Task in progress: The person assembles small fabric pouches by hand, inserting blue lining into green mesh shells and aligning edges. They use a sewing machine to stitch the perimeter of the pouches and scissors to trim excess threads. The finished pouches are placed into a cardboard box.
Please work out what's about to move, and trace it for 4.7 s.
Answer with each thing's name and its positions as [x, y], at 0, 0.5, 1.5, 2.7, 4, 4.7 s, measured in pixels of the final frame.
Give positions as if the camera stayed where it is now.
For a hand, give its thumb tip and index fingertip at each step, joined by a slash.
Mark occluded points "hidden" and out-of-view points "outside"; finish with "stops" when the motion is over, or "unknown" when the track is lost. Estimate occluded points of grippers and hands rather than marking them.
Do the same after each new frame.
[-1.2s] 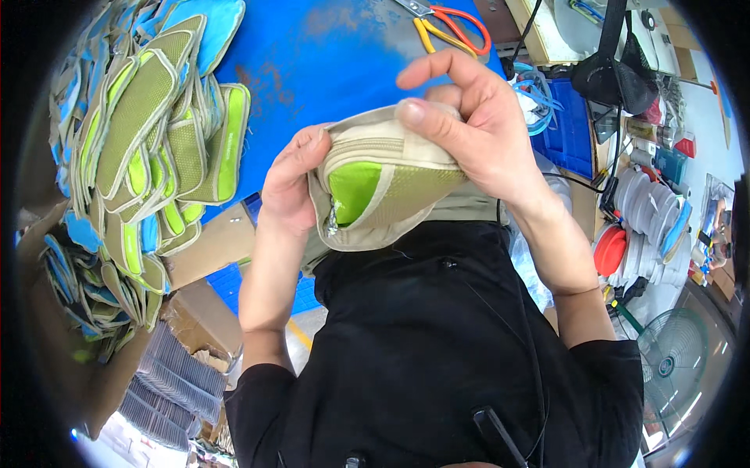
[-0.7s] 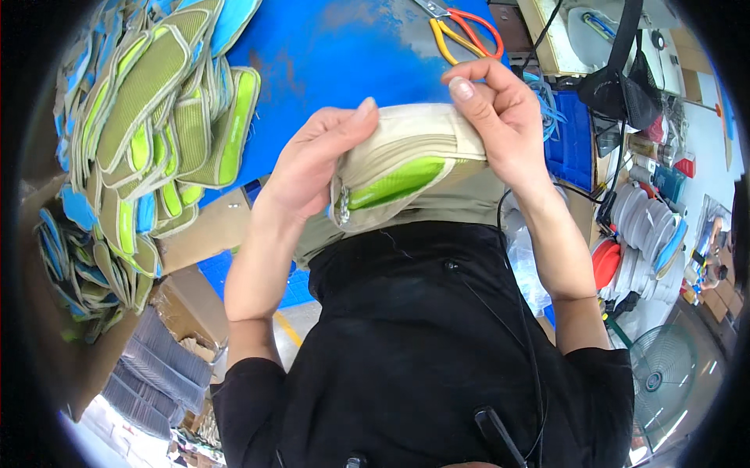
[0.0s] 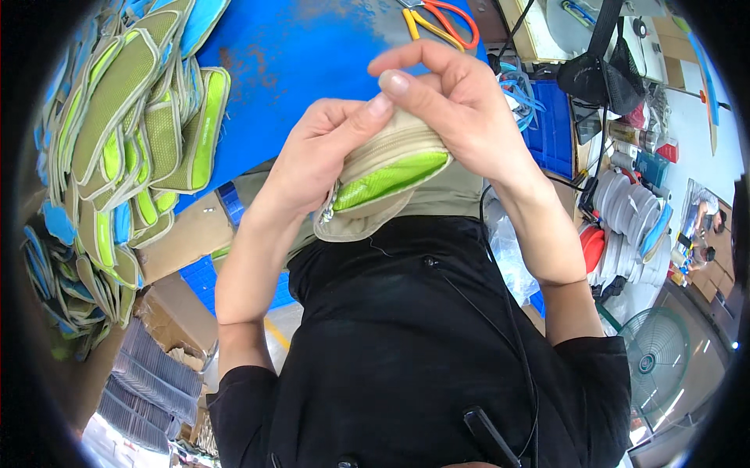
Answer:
green mesh zip pouch: [384, 173] [400, 133] [379, 149] [395, 127] [392, 137] [347, 96]
left hand: [384, 100]/[407, 133] [319, 126]/[328, 118] [260, 139]/[307, 120] [279, 102]/[321, 90] [290, 113]/[322, 98] [301, 128]/[312, 108]
right hand: [382, 82]/[376, 78] [479, 66]/[451, 50] [478, 56]/[456, 78] [466, 63]/[426, 63] [487, 89]/[454, 81] [432, 38]/[387, 42]

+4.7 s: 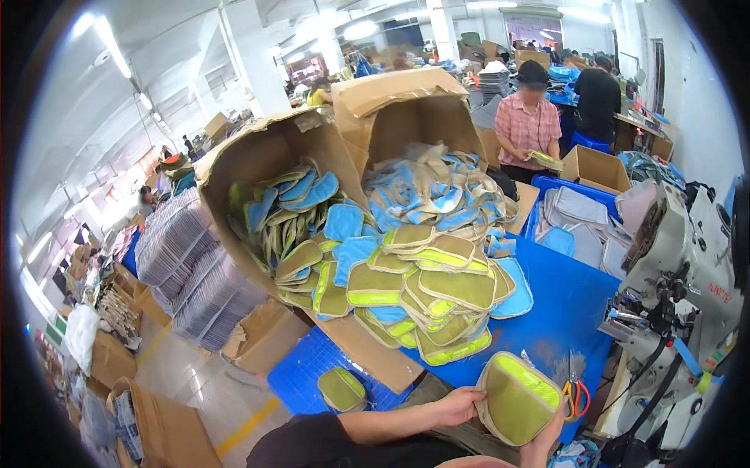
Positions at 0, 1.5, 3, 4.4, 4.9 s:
green mesh zip pouch: [518, 399] [520, 401] [524, 381] [510, 403] [522, 403]
left hand: [487, 393]/[498, 390] [496, 355]/[515, 369] [497, 339]/[514, 352] [510, 386]/[516, 385] [504, 387]/[517, 386]
right hand: [568, 399]/[553, 390] [576, 402]/[567, 394] [572, 381]/[561, 369] [546, 373]/[538, 373] [572, 377]/[562, 375]

